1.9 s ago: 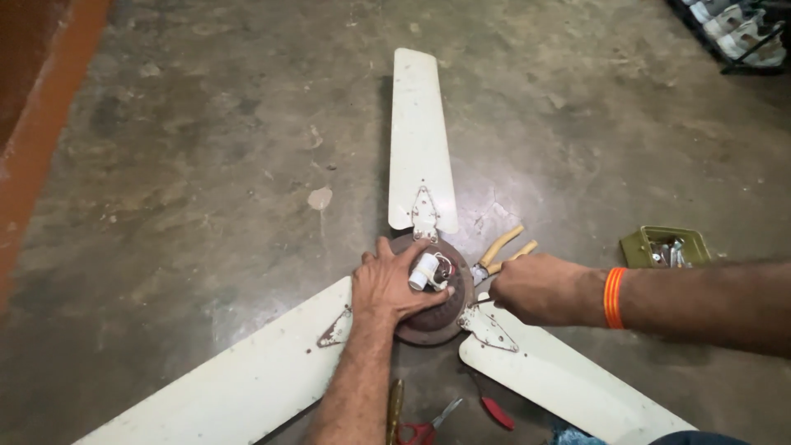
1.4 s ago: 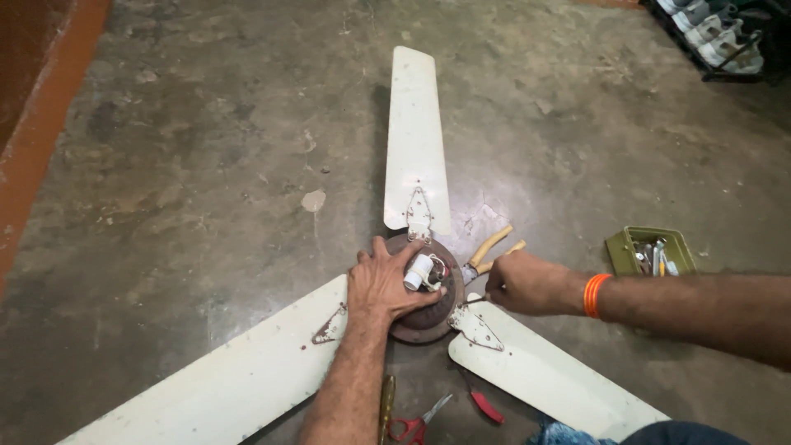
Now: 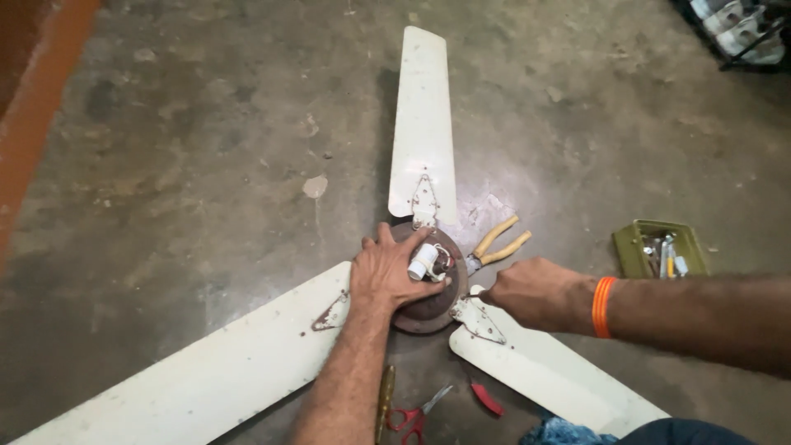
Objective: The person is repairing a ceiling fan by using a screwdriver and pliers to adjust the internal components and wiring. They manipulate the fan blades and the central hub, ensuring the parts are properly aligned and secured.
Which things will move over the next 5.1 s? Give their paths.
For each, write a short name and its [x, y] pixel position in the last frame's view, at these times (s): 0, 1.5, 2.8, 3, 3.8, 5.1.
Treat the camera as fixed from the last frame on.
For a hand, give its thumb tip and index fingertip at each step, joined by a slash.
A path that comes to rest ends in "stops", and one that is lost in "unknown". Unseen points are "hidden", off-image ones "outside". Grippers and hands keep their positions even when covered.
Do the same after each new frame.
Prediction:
black-handled screwdriver: [480, 294] [481, 295] [506, 301] [508, 300] [512, 296] [509, 311]
right hand: [506, 302]/[491, 300] [495, 307]/[502, 307] [498, 372]/[514, 294] [497, 365]/[517, 301] [503, 360]/[516, 298] [517, 324]/[504, 307]

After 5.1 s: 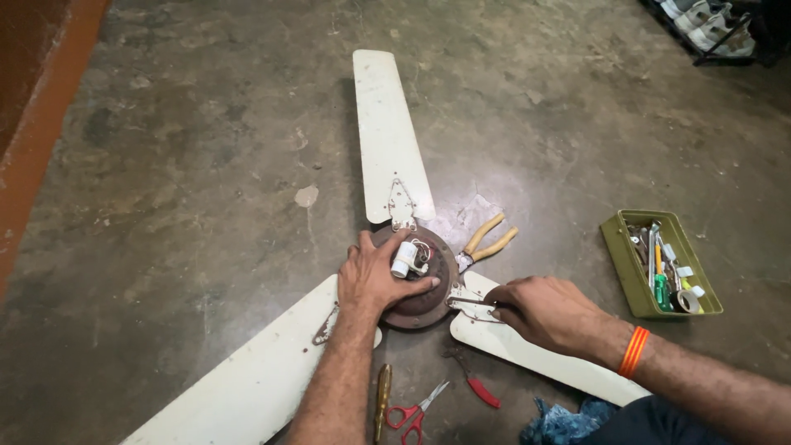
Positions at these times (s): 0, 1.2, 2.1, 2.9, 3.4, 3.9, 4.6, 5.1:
black-handled screwdriver: [489, 304] [460, 303] [463, 304] [496, 287] [488, 279] [472, 280] [474, 279] [489, 276]
left hand: [435, 291]/[406, 233] [433, 292]/[407, 232] [431, 293]/[406, 233] [433, 288]/[404, 232] [430, 290]/[403, 234] [431, 289]/[405, 234] [431, 290]/[404, 234] [417, 303]/[393, 220]
right hand: [496, 315]/[485, 301] [481, 307]/[484, 312] [471, 304]/[481, 310] [504, 295]/[494, 289] [497, 285]/[488, 280] [493, 283]/[481, 277] [479, 279]/[478, 279] [495, 279]/[491, 276]

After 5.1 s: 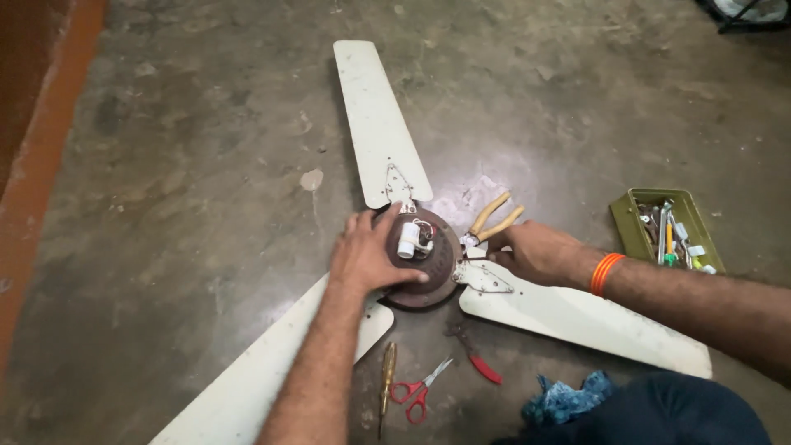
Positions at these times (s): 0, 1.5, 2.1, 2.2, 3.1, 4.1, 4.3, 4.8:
ceiling fan with three white blades: [417, 258] [412, 246] [414, 243] [415, 243] [417, 241] [414, 241] [415, 239] [408, 235]
black-handled screwdriver: [492, 256] [467, 257] [525, 229] [524, 224] [523, 218] [504, 221] [485, 203] [427, 157]
left hand: [420, 282]/[396, 201] [374, 283]/[344, 262] [377, 278]/[346, 254] [379, 283]/[353, 269] [384, 280]/[360, 269] [374, 263]/[353, 265] [414, 273]/[360, 213] [434, 285]/[370, 210]
right hand: [497, 258]/[494, 255] [452, 300]/[475, 255] [504, 270]/[532, 235] [503, 264]/[529, 226] [504, 259]/[526, 222] [489, 240]/[510, 227] [486, 209]/[490, 213] [411, 161]/[415, 163]

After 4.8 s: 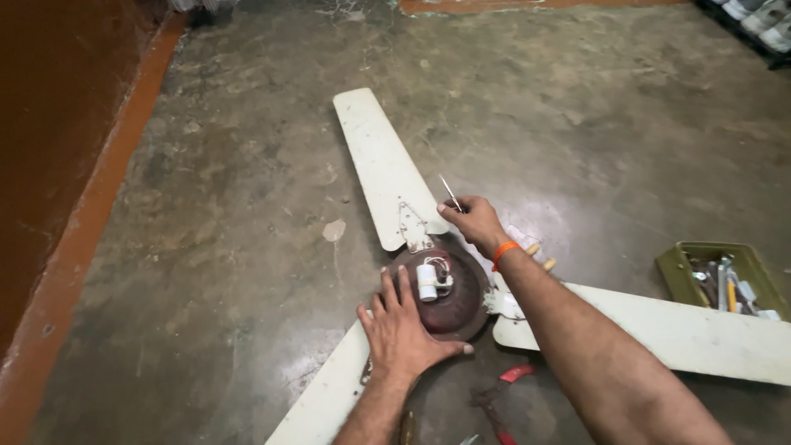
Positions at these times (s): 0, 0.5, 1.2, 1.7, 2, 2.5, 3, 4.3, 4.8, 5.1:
black-handled screwdriver: [459, 205] [469, 212] [483, 281] [489, 281] [488, 281] [489, 282] [488, 284] [453, 342] [440, 334] [434, 335]
left hand: [467, 353]/[396, 265] [461, 364]/[399, 270] [437, 377]/[397, 270] [421, 365]/[363, 294] [421, 364]/[365, 294] [403, 347]/[370, 291] [389, 321]/[361, 306] [410, 358]/[384, 328] stops
right hand: [442, 210]/[446, 211] [453, 224]/[458, 227] [474, 369]/[480, 267] [471, 368]/[487, 268] [470, 367]/[487, 267] [466, 366]/[487, 268] [464, 367]/[484, 268] [466, 355]/[448, 332] [460, 341]/[438, 333] [453, 340]/[451, 332]

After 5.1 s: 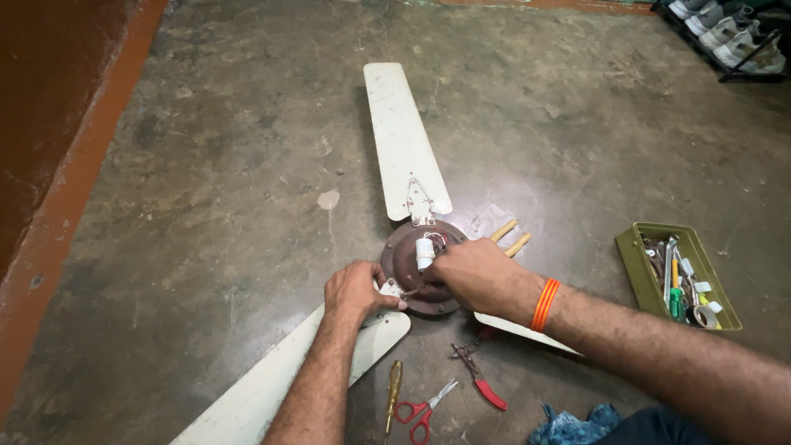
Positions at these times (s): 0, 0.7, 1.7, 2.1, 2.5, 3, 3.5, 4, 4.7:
black-handled screwdriver: [428, 284] [411, 294] stops
right hand: [445, 287]/[443, 282] [437, 293]/[439, 286] [411, 306]/[432, 292] [415, 296]/[426, 289] [420, 287]/[426, 277] [416, 293]/[424, 284] [423, 284]/[429, 275] [422, 284]/[428, 273] [425, 278]/[422, 269]

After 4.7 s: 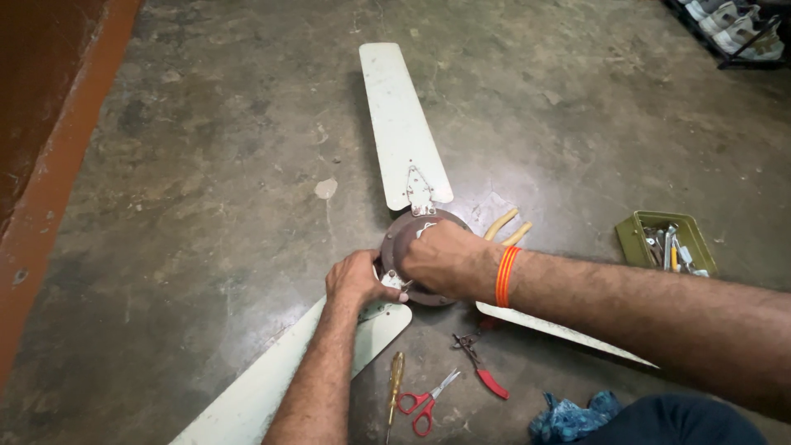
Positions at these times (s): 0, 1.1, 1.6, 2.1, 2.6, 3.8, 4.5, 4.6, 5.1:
ceiling fan with three white blades: [428, 257] [429, 261] [429, 258] [430, 258] [441, 247] stops
black-handled screwdriver: [409, 283] hidden [419, 287] [520, 265] [491, 277] [480, 273] stops
left hand: [403, 304]/[383, 267] [394, 308]/[382, 272] [399, 303]/[382, 268] [425, 295]/[385, 228] [440, 257]/[435, 218] [441, 256]/[429, 227] stops
right hand: [429, 268]/[425, 259] [409, 291]/[414, 290] [424, 293]/[442, 282] [526, 274]/[525, 266] [494, 288]/[488, 274] [484, 283]/[481, 266] stops

